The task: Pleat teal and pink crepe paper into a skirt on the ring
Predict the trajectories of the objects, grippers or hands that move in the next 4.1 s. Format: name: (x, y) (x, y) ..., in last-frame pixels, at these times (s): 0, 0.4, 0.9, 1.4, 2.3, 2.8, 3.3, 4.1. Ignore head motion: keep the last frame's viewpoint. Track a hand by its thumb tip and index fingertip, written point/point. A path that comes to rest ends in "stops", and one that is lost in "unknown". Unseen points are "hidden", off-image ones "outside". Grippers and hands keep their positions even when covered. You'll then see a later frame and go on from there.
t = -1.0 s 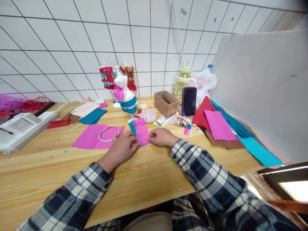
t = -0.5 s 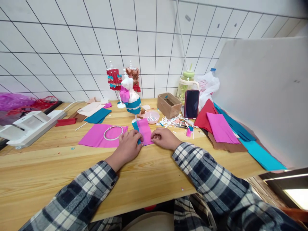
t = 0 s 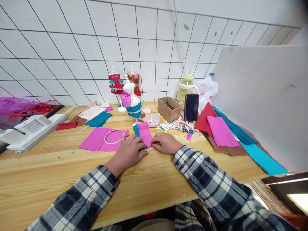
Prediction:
teal and pink crepe paper strip: (143, 135) (143, 134) (144, 134) (145, 137) (145, 149) (144, 148) (142, 148) (146, 166)
left hand: (148, 152)/(148, 149) (145, 148)/(146, 150) (144, 145)/(146, 146) (147, 147)/(146, 139) (140, 138)/(140, 139) (140, 142)/(140, 142) (138, 141)/(141, 142) (145, 144)/(145, 145)
right hand: (153, 145)/(152, 145) (153, 147)/(152, 145) (152, 144)/(151, 142) (153, 138)/(151, 137) (155, 137)/(146, 142) (152, 134)/(150, 133) (148, 146)/(144, 139) (150, 142)/(150, 143)

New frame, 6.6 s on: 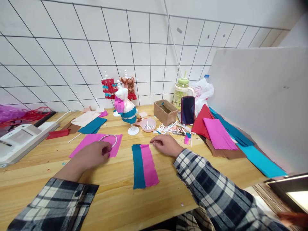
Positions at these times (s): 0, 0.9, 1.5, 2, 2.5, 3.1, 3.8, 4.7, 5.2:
teal and pink crepe paper strip: (144, 166) (142, 172) (144, 172) (144, 172) (144, 170) (144, 167) (145, 172) stops
thin white tape ring: hidden (132, 138) (133, 139) (131, 146) (137, 148) (123, 145) (109, 142) stops
right hand: (154, 145)/(150, 144) (137, 146)/(137, 133) (141, 147)/(141, 141) (141, 146)/(140, 140) (142, 148)/(140, 149) (148, 144)/(146, 128) (144, 144)/(143, 147) (142, 147)/(140, 146) (141, 150)/(139, 150)

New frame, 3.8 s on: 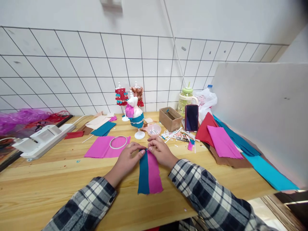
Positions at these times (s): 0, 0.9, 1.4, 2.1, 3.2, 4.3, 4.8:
left hand: (145, 150)/(146, 149) (143, 150)/(146, 149) (144, 152)/(145, 152) (144, 152)/(145, 152) (142, 152)/(143, 155) (139, 150)/(140, 153) (135, 153)/(140, 150)
right hand: (150, 146)/(149, 148) (148, 149)/(146, 147) (147, 151)/(145, 151) (147, 150)/(146, 150) (146, 152)/(144, 151) (145, 153)/(139, 152) (146, 152)/(143, 149)

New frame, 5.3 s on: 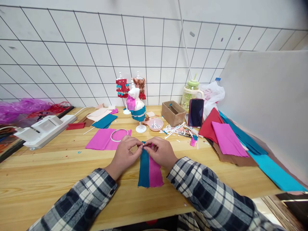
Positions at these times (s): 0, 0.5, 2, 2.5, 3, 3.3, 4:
left hand: (142, 145)/(143, 147) (143, 147)/(146, 149) (143, 151)/(146, 152) (144, 150)/(148, 150) (146, 152)/(148, 153) (148, 154)/(151, 148) (149, 150)/(150, 140)
right hand: (145, 147)/(144, 146) (149, 145)/(149, 145) (169, 138)/(167, 138) (150, 146)/(148, 144) (149, 151)/(148, 152) (151, 145)/(152, 146) (153, 147)/(150, 130)

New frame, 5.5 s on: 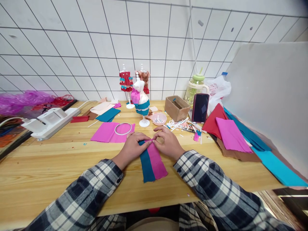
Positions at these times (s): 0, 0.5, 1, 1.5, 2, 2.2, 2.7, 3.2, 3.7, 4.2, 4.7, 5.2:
teal and pink crepe paper strip: (152, 161) (151, 162) (153, 160) (153, 161) (156, 163) (155, 162) (156, 160) (156, 165) (155, 164) (154, 130) (154, 137) (154, 137)
left hand: (152, 142)/(152, 142) (151, 142)/(152, 141) (148, 141)/(149, 141) (149, 142)/(150, 142) (150, 145)/(152, 146) (151, 147)/(152, 147) (141, 131)/(142, 132) (150, 146)/(150, 136) (151, 146)/(149, 146) (139, 135)/(139, 129) (151, 148)/(150, 147) (152, 148)/(151, 147)
right hand: (154, 141)/(153, 141) (155, 141)/(153, 141) (158, 141)/(154, 136) (158, 142)/(154, 141) (161, 140)/(156, 141) (155, 141)/(154, 141) (159, 140)/(158, 140) (157, 144)/(153, 139) (156, 144)/(154, 143) (156, 139)/(156, 138) (157, 147)/(156, 146) (158, 147)/(155, 146)

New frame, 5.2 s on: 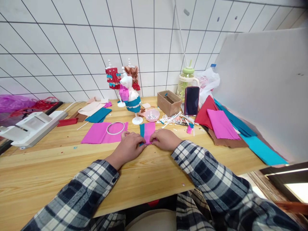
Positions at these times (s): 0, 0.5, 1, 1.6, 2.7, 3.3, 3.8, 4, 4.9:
teal and pink crepe paper strip: (147, 133) (147, 132) (148, 133) (148, 133) (147, 133) (150, 154) (151, 157) stops
left hand: (146, 145)/(146, 144) (147, 143)/(144, 144) (146, 141)/(143, 143) (146, 141)/(141, 137) (145, 138)/(147, 138) (143, 140)/(143, 142) (146, 142)/(146, 141) (144, 142)/(145, 142) (141, 144)/(146, 146)
right hand: (153, 143)/(150, 143) (153, 142)/(152, 142) (154, 140)/(156, 141) (155, 140)/(155, 137) (153, 137)/(151, 137) (150, 133)/(149, 132) (151, 141)/(149, 141) (151, 141)/(149, 140) (159, 140)/(151, 142)

